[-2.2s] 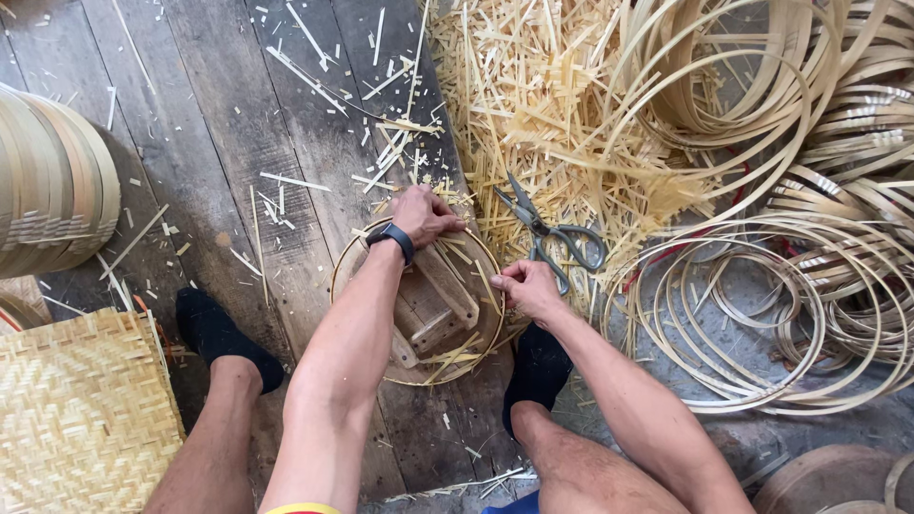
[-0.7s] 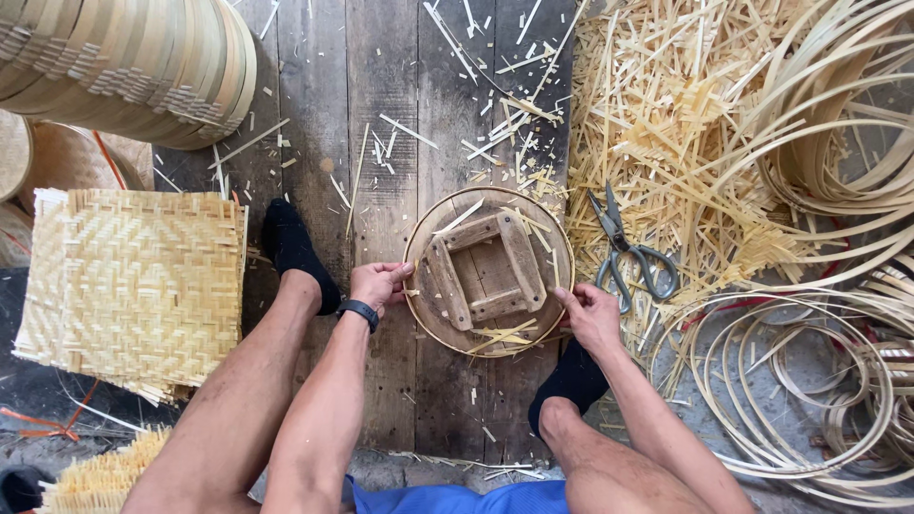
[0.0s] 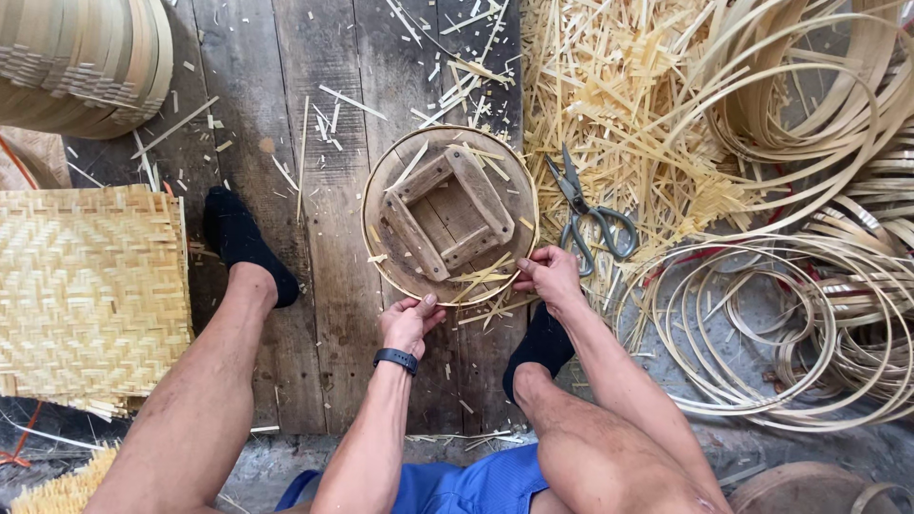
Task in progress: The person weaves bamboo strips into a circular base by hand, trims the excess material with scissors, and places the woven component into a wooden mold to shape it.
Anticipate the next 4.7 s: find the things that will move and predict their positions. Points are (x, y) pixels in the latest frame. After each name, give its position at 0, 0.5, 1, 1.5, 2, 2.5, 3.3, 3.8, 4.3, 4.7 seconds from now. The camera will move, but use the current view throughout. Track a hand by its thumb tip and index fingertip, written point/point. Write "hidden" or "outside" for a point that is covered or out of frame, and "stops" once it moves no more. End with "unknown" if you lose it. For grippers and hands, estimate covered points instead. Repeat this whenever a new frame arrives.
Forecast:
round wooden mold: (450, 216) (451, 218) (482, 229) (540, 290) (525, 273) (461, 273) (405, 234) stops
round woven bamboo tray: (450, 217) (453, 220) (436, 189) (386, 188) outside stops
square woven bamboo mat: (89, 293) (89, 293) (89, 293) (89, 293) (89, 293) (61, 313) (74, 252) (464, 228) (459, 224) (456, 218)
left hand: (430, 297)/(420, 300) (377, 255)/(380, 253) (378, 240)/(365, 196) (380, 264)/(388, 258) (341, 149)/(324, 116) (200, 333)/(114, 321) (48, 415)/(54, 374) (430, 320)/(429, 281) (374, 237)/(367, 237) (371, 236)/(363, 245)
right hand: (521, 260)/(529, 260) (447, 255)/(464, 216) (498, 243)/(490, 213) (602, 287)/(570, 270) (596, 248)/(557, 227) (573, 269)/(548, 249) (515, 280)/(506, 310) (542, 247)/(542, 237) (534, 243)/(539, 233) (463, 274)/(475, 219)

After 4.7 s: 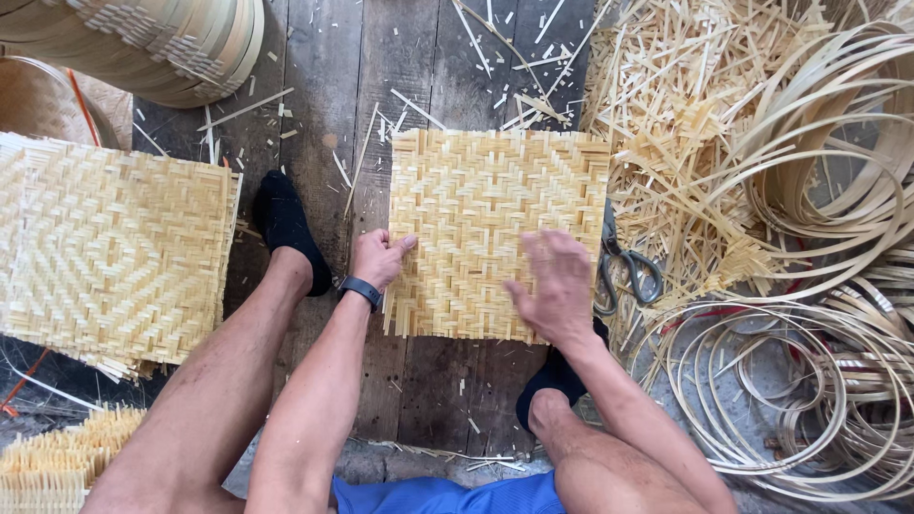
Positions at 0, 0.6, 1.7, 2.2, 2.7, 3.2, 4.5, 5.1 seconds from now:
square woven bamboo mat: (496, 234) (534, 246) (481, 223) (482, 225) (481, 228) (504, 227) stops
thin bamboo hoop: hidden hidden hidden (774, 367) outside outside (634, 251) (571, 312)
left hand: (414, 238)/(403, 246) (502, 306)/(498, 307) (412, 227)/(396, 218) (411, 227)/(390, 215) (413, 231)/(389, 217) (457, 204)/(394, 156) (504, 280)/(480, 253) (423, 177)/(415, 224)
right hand: (505, 285)/(527, 235) (494, 292)/(503, 246) (836, 264)/(840, 261) (683, 251)/(696, 248) outside outside (875, 198)/(774, 223) (750, 188)/(765, 255)

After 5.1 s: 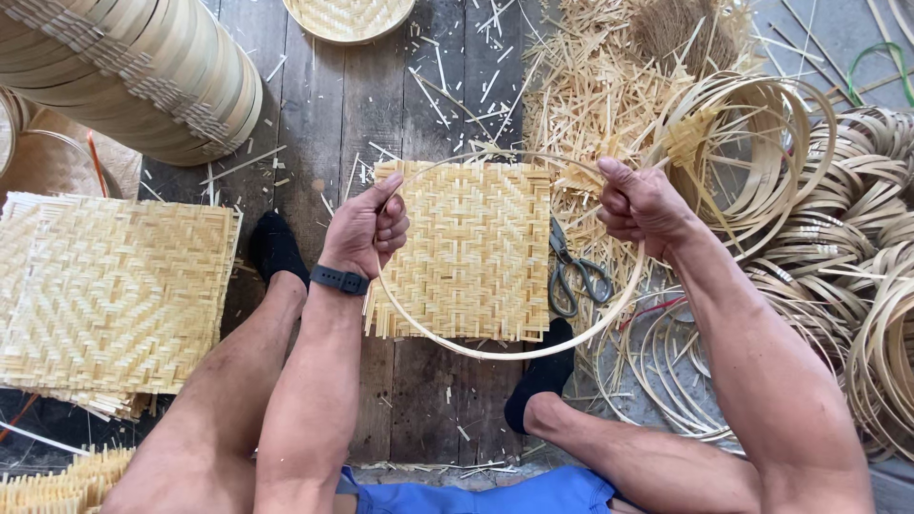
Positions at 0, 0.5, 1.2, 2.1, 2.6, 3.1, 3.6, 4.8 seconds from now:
square woven bamboo mat: (460, 251) (460, 251) (460, 251) (460, 251) (460, 251) (460, 251) (463, 226) (459, 237)
thin bamboo hoop: (507, 254) (480, 198) (458, 237) (458, 239) (457, 239) (458, 228) (463, 220) (465, 221)
left hand: (391, 175)/(386, 210) (359, 199)/(382, 211) (380, 245)/(374, 234) (385, 250)/(377, 244) (385, 248)/(378, 242) (385, 233)/(376, 221) (461, 161)/(459, 159) (463, 160)/(451, 175)
right hand: (607, 157)/(629, 203) (596, 176)/(572, 191) (529, 240)/(535, 229) (531, 237)/(537, 233) (529, 238)/(533, 235) (487, 246)/(512, 207) (431, 305)/(427, 258) (483, 164)/(482, 157)

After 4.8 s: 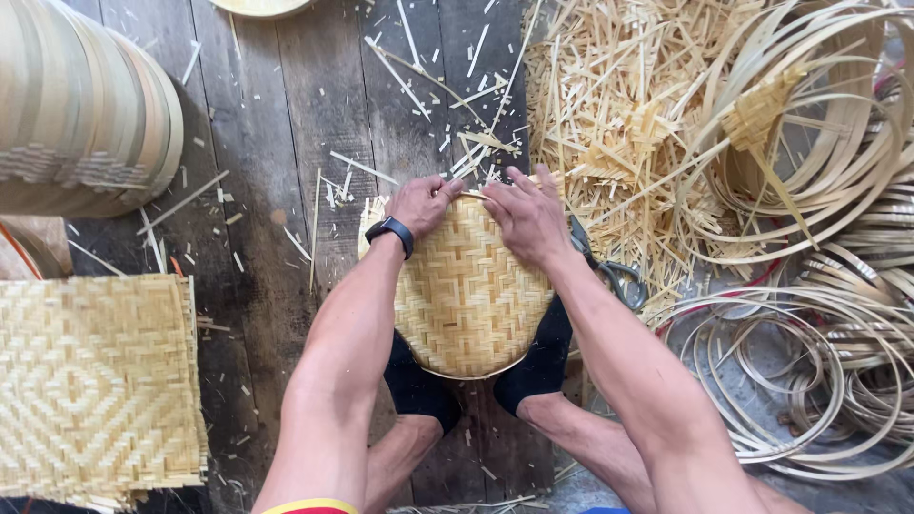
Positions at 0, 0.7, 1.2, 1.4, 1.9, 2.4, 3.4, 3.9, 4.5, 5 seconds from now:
square woven bamboo mat: (464, 283) (454, 285) (452, 285) (455, 288) (456, 289) (460, 294) (462, 299) (457, 287) (428, 203) (454, 282)
thin bamboo hoop: (468, 286) (460, 288) (459, 288) (461, 291) (461, 290) (462, 296) (464, 299) (460, 289) (428, 205) (453, 286)
left hand: (460, 182)/(447, 196) (459, 183)/(455, 192) (481, 182)/(449, 213) (482, 183)/(450, 211) (482, 184)/(452, 210) (374, 203)/(367, 203) (357, 250)/(349, 260) (361, 242)/(380, 283) (327, 197)/(320, 202) (353, 262)/(364, 263)
right hand: (487, 204)/(484, 191) (513, 226)/(541, 221) (530, 208)/(523, 228) (523, 207)/(522, 237) (526, 203)/(526, 232) (397, 208)/(414, 216) (373, 232)/(431, 234) (383, 207)/(402, 187) (640, 200)/(653, 186) (548, 266)/(538, 266)

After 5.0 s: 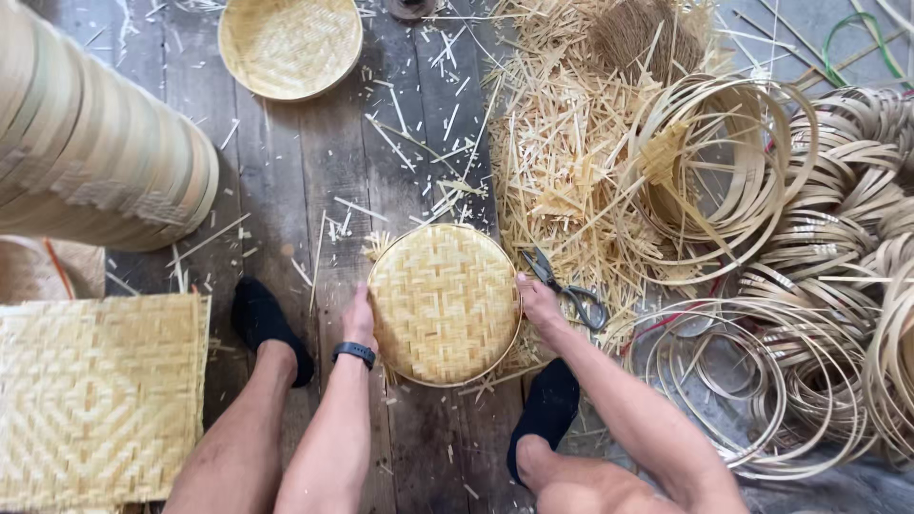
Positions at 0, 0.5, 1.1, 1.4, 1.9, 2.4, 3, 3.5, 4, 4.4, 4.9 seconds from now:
round wooden mold: hidden (460, 295) (446, 312) (452, 310) (447, 305) (452, 308) (455, 310) (456, 315) stops
square woven bamboo mat: (444, 303) (455, 293) (445, 317) (451, 313) (446, 309) (451, 312) (452, 313) stops
metal scissors: (560, 290) (560, 290) (555, 284) (567, 292) (552, 289) (545, 279) (545, 264) (537, 261) (536, 262) (547, 267) (550, 266)
left hand: (360, 284)/(369, 291) (331, 276)/(372, 271) (463, 269)/(403, 280) (493, 308)/(450, 267) (493, 316)/(465, 272) (493, 332)/(479, 278) (480, 349)/(490, 299) (469, 358)/(491, 319) (502, 339)/(461, 286) (494, 359)/(474, 295) (475, 373)/(480, 310)
right hand: (518, 275)/(513, 281) (567, 253)/(536, 259) (569, 336)/(586, 315) (572, 342)/(581, 326) (543, 313)/(570, 296) (537, 301)/(564, 291) (538, 286)/(562, 290) (544, 287)/(554, 278) (546, 286)/(555, 279) (550, 285)/(558, 274) (537, 294)/(561, 280)

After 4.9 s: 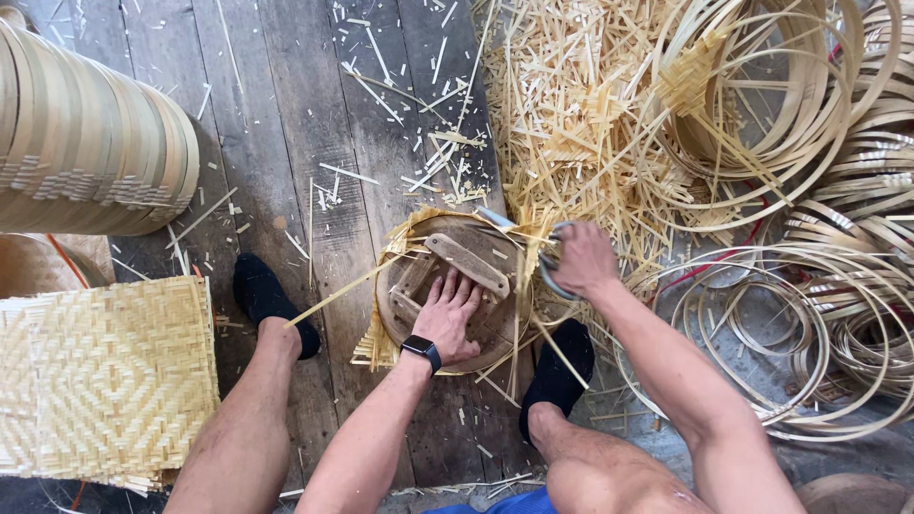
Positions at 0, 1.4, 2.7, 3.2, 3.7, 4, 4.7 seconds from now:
metal scissors: (534, 240) (552, 253) (505, 234) (510, 235) (513, 230) (543, 250) (531, 240)
left hand: (474, 346)/(476, 281) (485, 332)/(473, 263) (496, 297)/(449, 263) (491, 322)/(459, 272) (482, 340)/(468, 281) (465, 354)/(474, 293) (446, 359)/(469, 308)
right hand: (542, 258)/(569, 241) (570, 253)/(583, 253) (536, 246)/(546, 233) (531, 248)/(552, 239) (535, 248)/(558, 237) (561, 260)/(585, 255) (564, 245)/(572, 244)

